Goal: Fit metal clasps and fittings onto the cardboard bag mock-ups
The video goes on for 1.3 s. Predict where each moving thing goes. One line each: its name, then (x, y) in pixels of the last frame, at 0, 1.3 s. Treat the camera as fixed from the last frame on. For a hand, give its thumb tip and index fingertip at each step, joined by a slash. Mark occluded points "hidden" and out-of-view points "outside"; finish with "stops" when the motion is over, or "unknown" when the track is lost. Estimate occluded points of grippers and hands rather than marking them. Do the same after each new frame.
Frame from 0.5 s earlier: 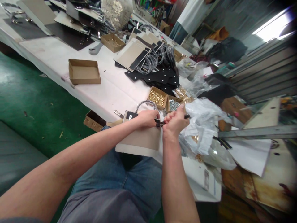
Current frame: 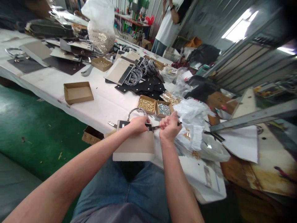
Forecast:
black hand tool: (166, 126) (157, 125)
right hand: (175, 110)/(169, 124) (160, 110)/(157, 124)

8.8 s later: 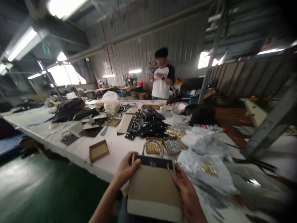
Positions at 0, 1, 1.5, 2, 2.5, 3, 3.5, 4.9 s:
beige cardboard bag mock-up with handle: (155, 187) (153, 178) (153, 182) (154, 187) (154, 187) (153, 192) (154, 184) (149, 186)
long tan tape strip: hidden hidden hidden (121, 195) (120, 198) (96, 201) (92, 215) (76, 154)
left hand: (141, 163)/(139, 158) (133, 170)/(133, 173) unknown
right hand: (176, 174)/(175, 168) (167, 171)/(167, 163) unknown

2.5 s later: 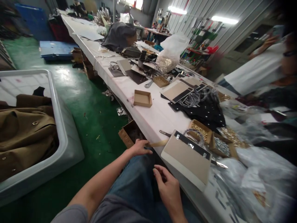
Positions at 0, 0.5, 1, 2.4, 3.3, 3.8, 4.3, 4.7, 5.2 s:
beige cardboard bag mock-up with handle: (187, 159) (186, 160) (191, 157) (191, 157) (198, 159) stops
long tan tape strip: (157, 144) (151, 136) (138, 139) (153, 86) (140, 118) (146, 132) (158, 136) (188, 147) (191, 144)
left hand: (152, 154)/(151, 148) (143, 136)/(141, 144) (125, 145)/(119, 148) (161, 70)/(165, 76) (135, 120)/(136, 122) (141, 127)/(139, 132) (145, 137)/(134, 123) (174, 152)/(171, 159) (186, 155)/(180, 160)
right hand: (154, 170)/(154, 167) (167, 163)/(177, 147) (182, 163)/(186, 149) (184, 168)/(190, 152) (119, 158)/(119, 143) (142, 189)/(130, 171) (153, 170)/(152, 166) (183, 179)/(176, 171) (191, 157)/(180, 154)

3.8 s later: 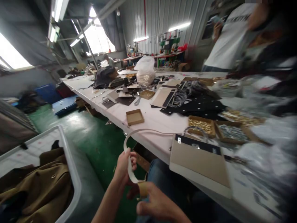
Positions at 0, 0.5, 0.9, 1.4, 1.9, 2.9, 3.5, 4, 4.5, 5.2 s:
long tan tape strip: (128, 155) (134, 155) (153, 157) (161, 152) (165, 149) (145, 158) (150, 133) (148, 131) stops
left hand: (131, 149)/(132, 154) (137, 158)/(126, 148) (159, 165)/(164, 172) (172, 163)/(172, 170) (174, 160)/(171, 166) (185, 170)/(186, 161) (192, 140)/(186, 142) (188, 141)/(182, 143) (187, 142)/(180, 144) (186, 140)/(178, 143)
right hand: (133, 218)/(129, 202) (144, 192)/(149, 188) (166, 191)/(165, 185) (175, 164)/(170, 164) (171, 169)/(167, 168) (197, 171)/(197, 171) (204, 145)/(211, 136) (201, 147)/(204, 139) (198, 145)/(193, 138) (192, 146)/(191, 143)

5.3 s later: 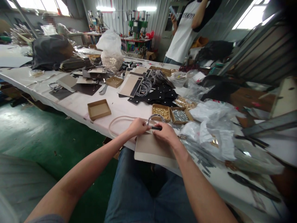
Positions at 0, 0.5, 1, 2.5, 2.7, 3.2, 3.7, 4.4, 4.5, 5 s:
long tan tape strip: (113, 123) (125, 128) (116, 152) (117, 156) (117, 158) (116, 159) (116, 158) (117, 157) (117, 152) (118, 170)
left hand: (151, 127)/(145, 131) (161, 119)/(150, 127) (121, 138)/(119, 143) (145, 138)/(148, 146) (144, 138)/(147, 149) (143, 139)/(146, 149) (143, 139)/(147, 148) (142, 140)/(146, 146) (143, 140)/(148, 148) (157, 157)/(160, 168)
right hand: (155, 131)/(154, 128) (155, 131)/(155, 128) (158, 128)/(156, 125) (145, 126)/(146, 129) (144, 127)/(145, 129) (143, 126)/(143, 122) (142, 132)/(140, 125) (143, 133)/(138, 127) (143, 133)/(139, 128) (141, 131)/(140, 127)

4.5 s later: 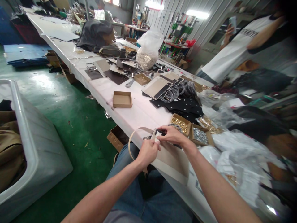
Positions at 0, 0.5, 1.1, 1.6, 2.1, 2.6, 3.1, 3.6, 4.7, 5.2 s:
long tan tape strip: (130, 144) (133, 160) (150, 166) (148, 171) (146, 170) (147, 168) (147, 168) (147, 168) (152, 173) (154, 171)
left hand: (161, 143)/(163, 152) (175, 165)/(173, 175) (200, 166)/(195, 174) (204, 171)/(199, 181) (195, 164)/(189, 177) (194, 165)/(190, 178) (194, 164)/(187, 176) (189, 160)/(186, 174) (191, 178)/(185, 186) (193, 179)/(189, 184)
right hand: (159, 137)/(155, 131) (158, 133)/(158, 130) (209, 168)/(198, 155) (200, 165)/(194, 159) (198, 158)/(195, 158) (193, 151)/(191, 143) (188, 148)/(186, 142) (186, 148)/(183, 144) (185, 154)/(181, 146) (185, 154)/(183, 151)

